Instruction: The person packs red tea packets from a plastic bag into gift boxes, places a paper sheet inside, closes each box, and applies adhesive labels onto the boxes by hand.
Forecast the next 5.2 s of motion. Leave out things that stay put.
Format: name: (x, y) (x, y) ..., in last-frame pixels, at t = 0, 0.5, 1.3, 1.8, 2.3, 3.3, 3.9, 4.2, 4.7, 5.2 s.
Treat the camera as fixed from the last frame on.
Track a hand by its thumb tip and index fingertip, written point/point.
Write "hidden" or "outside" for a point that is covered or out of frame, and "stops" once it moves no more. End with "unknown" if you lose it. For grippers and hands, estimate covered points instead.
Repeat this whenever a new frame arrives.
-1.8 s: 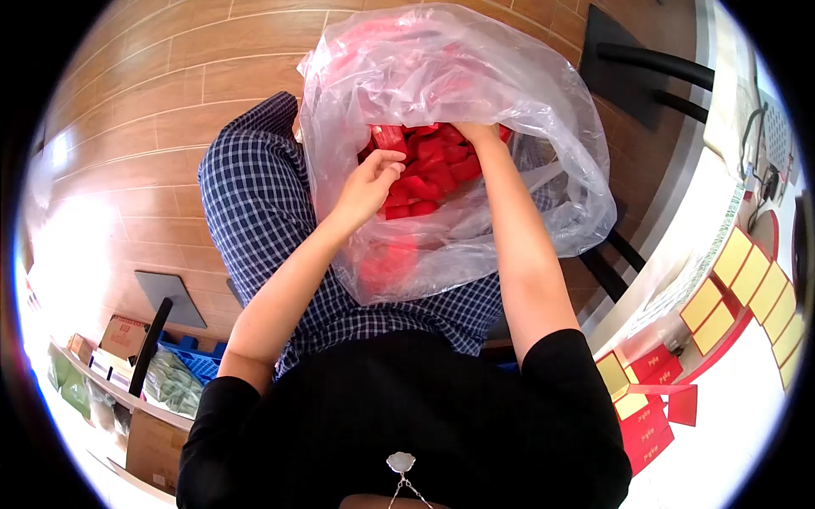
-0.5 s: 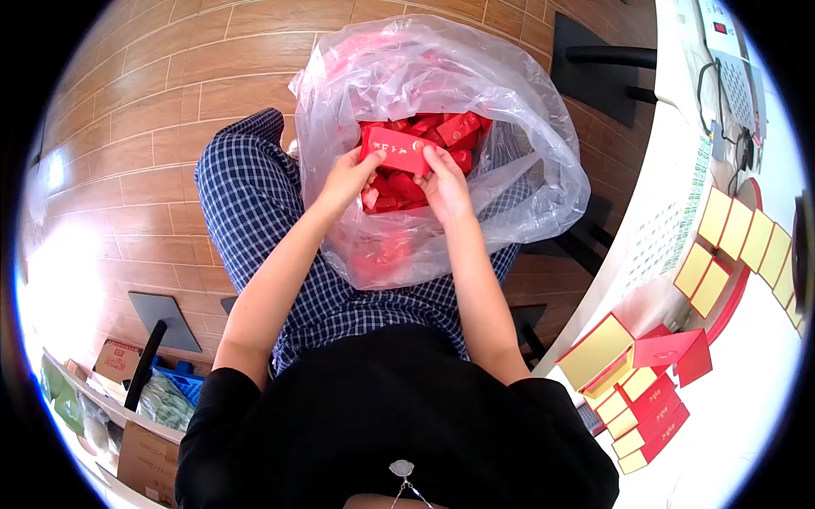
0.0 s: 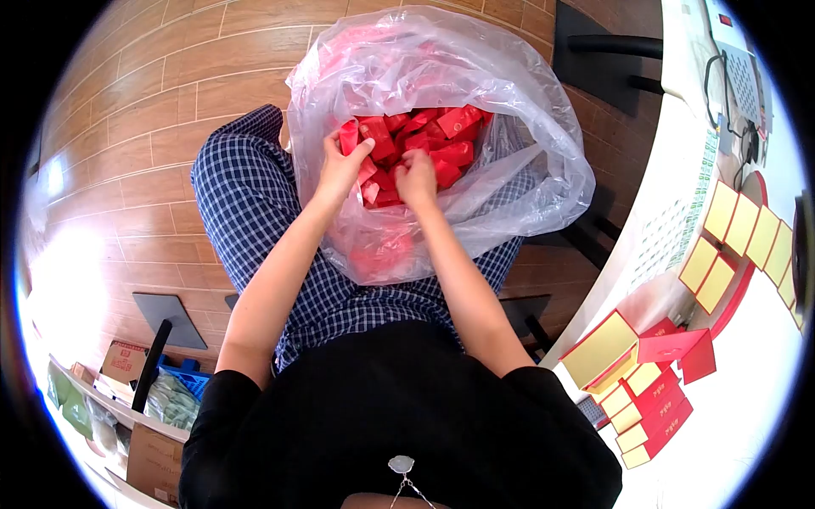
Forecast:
bunch of red tea packets: (355, 150) (353, 150) (356, 158) (371, 165) (368, 162) (362, 157) (387, 165) (441, 230) (594, 445) (624, 404)
left hand: (372, 140)/(344, 135) (374, 142)/(349, 140) (375, 136)/(362, 142) (394, 157)/(361, 139) (386, 145)/(366, 139) (374, 145)/(350, 136) (398, 153)/(385, 139) (466, 241)/(437, 168) (583, 438)/(634, 395) (631, 395)/(651, 367)
right hand: (401, 167)/(408, 154) (402, 171)/(409, 152) (415, 129)/(410, 126) (417, 168)/(425, 151) (442, 138)/(446, 134) (414, 172)/(416, 155) (451, 163)/(433, 175) (477, 233)/(466, 222) (594, 440)/(620, 413) (642, 392)/(650, 371)

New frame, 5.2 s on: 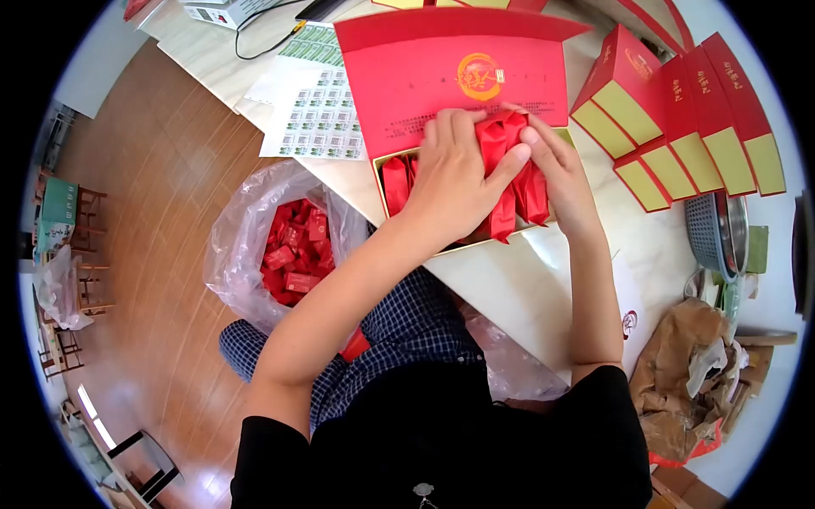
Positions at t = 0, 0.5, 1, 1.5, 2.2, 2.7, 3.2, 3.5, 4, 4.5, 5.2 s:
bunch of red tea packets: (507, 176) (483, 197) (479, 190) (458, 190) (431, 194) stops
bunch of red tea packets: hidden hidden hidden hidden hidden hidden hidden hidden hidden (349, 285) (288, 296)
clear plastic bag of red packets: (285, 242) (285, 242) (285, 242) (285, 242) (285, 242) (265, 272) (247, 288) (243, 286) (255, 273) (283, 264) (306, 255)
open red and gold gift box: (471, 185) (471, 185) (474, 188) (446, 186) (418, 183) stops
left hand: (518, 155)/(474, 115) (479, 156)/(460, 136) (402, 224)/(365, 181) (422, 245)/(362, 195) (283, 272)/(280, 264) (257, 283)/(225, 279) (225, 287)/(218, 281) (224, 288)/(209, 283) (225, 292)/(215, 282) (239, 287)/(213, 288) (298, 307)/(291, 288)
right hand: (524, 130)/(509, 110) (491, 159)/(500, 132) (496, 145)/(499, 152) (443, 154)/(458, 151) (269, 239)/(273, 228) (261, 261)/(263, 259) (246, 271)/(241, 269) (246, 288)/(246, 277) (304, 312)/(299, 299) (350, 292)/(345, 278) (281, 301)/(273, 280)

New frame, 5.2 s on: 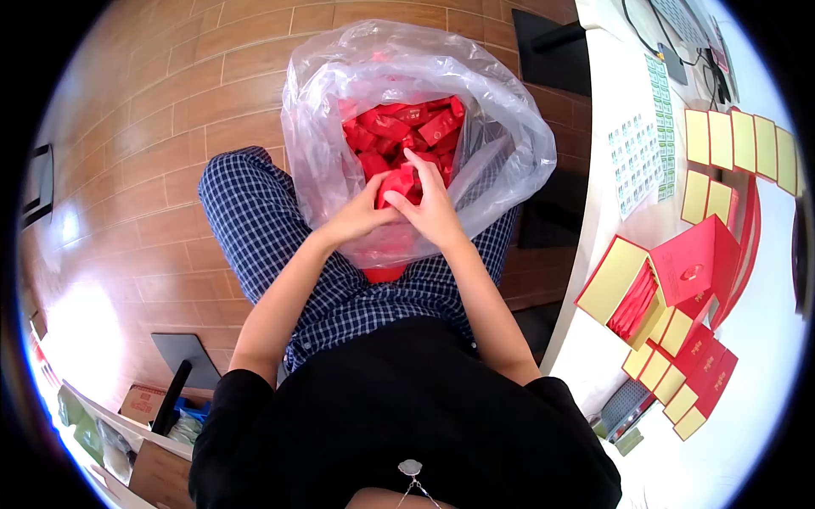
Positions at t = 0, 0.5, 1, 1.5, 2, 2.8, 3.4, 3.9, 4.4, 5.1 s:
bunch of red tea packets: (399, 188) (403, 203) (411, 221) (379, 202) (357, 193) (383, 205) (370, 179) (357, 175) (343, 170) (432, 206)
left hand: (406, 214)/(395, 173) (404, 224)/(393, 184) (421, 245)/(425, 218) (393, 216)/(372, 172) (375, 188)/(350, 182) (406, 207)/(379, 183) (373, 166)/(363, 166) (340, 157)/(368, 157) (326, 155)/(352, 155) (450, 206)/(435, 169)
right hand: (393, 190)/(403, 158) (401, 214)/(416, 169) (423, 205)/(428, 180) (426, 167)/(424, 156) (424, 181)/(426, 175) (414, 168)/(413, 150) (392, 203)/(386, 194) (387, 166)/(388, 147) (382, 167)/(384, 156) (461, 173)/(477, 152)

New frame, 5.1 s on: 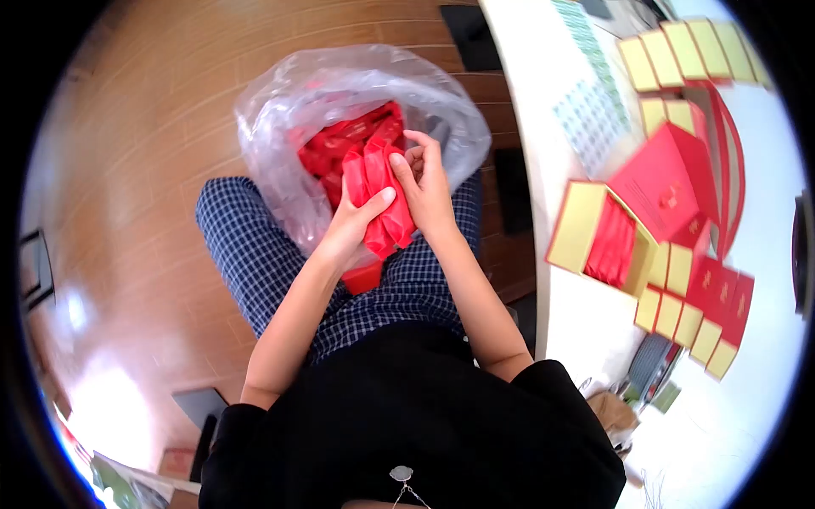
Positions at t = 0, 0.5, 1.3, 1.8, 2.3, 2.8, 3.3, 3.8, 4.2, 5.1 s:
bunch of red tea packets: (378, 195) (426, 225) (549, 298) (675, 284) (632, 255) (625, 254) (617, 248) (609, 243) (615, 247) hidden
open red and gold gift box: (607, 238) (607, 238) (607, 238) (607, 238) (607, 238) (607, 238) (609, 248) (618, 258) (612, 255) (606, 241)
left hand: (389, 187)/(377, 164) (469, 247)/(398, 180) (578, 327)/(573, 252) (687, 314)/(706, 255) (664, 250)/(654, 214) (654, 247)/(646, 226) (646, 239)/(654, 215) (609, 248)/(608, 202) (570, 235)/(571, 205) (291, 163)/(300, 158)
right hand: (396, 159)/(407, 139) (468, 311)/(477, 311) (569, 411)/(584, 401) (696, 306)/(708, 274) (671, 265)/(659, 243) (659, 254)/(654, 239) (651, 260)/(647, 256) (633, 242)/(626, 240) (638, 240)/(647, 233) (370, 144)/(376, 151)

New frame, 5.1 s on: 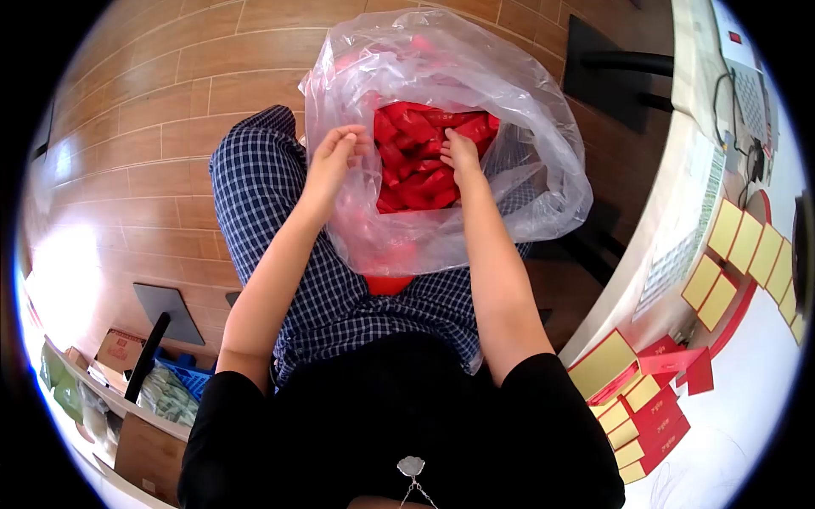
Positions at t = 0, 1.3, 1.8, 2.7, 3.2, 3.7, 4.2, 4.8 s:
bunch of red tea packets: hidden (410, 190) (389, 239) (427, 279) (435, 292) (431, 280) (396, 255) (372, 191)
left hand: (352, 136)/(365, 131) (424, 199)/(393, 142) (398, 220)/(411, 197) (440, 285)/(430, 231) (447, 313)/(431, 232) (448, 302)/(432, 227) (393, 250)/(419, 228) (371, 157)/(384, 172)
right hand: (443, 128)/(444, 134) (407, 215)/(431, 197) (458, 273)/(455, 268) (426, 332)/(441, 322) (441, 312)/(459, 291) (447, 298)/(458, 267) (424, 301)/(430, 259) (381, 273)/(372, 248)

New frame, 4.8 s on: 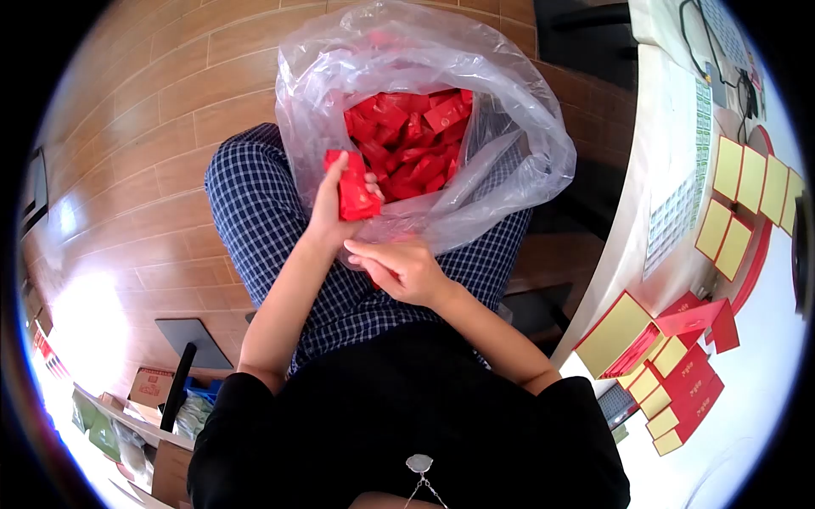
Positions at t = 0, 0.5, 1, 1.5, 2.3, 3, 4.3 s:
bunch of red tea packets: (353, 186) (360, 171) (371, 163) (377, 173) (389, 191) (375, 178) (523, 308)
left hand: (346, 154)/(362, 166) (375, 157)/(351, 152) (380, 157)/(358, 146) (395, 182)/(350, 141) (407, 199)/(388, 155) (390, 174)/(355, 154) (550, 324)/(514, 209)
right hand: (368, 261)/(353, 238) (390, 119)/(395, 110) (390, 183)/(394, 159) (380, 168)/(415, 124) (405, 171)/(407, 156) (397, 116)/(405, 97) (509, 361)/(524, 368)

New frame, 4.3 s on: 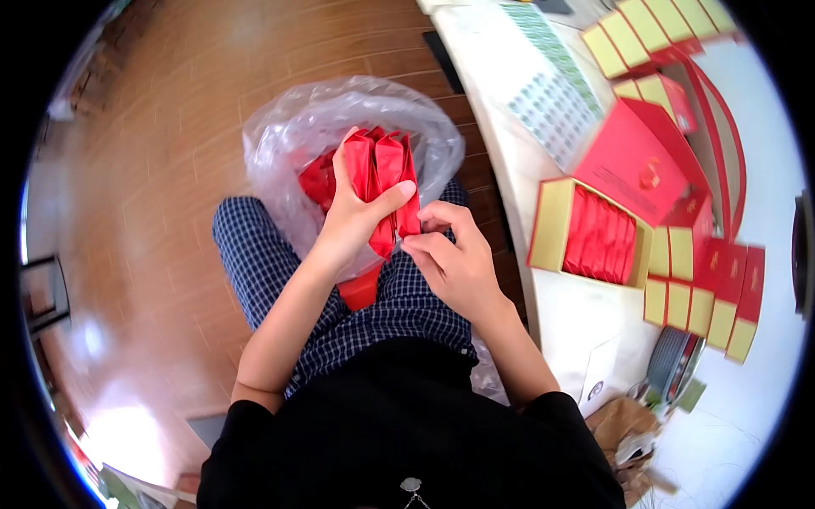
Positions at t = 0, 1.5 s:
bunch of red tea packets: (382, 185) (628, 256)
left hand: (410, 187)/(361, 140) (653, 241)/(650, 219)
right hand: (410, 248)/(415, 238) (654, 242)/(646, 245)

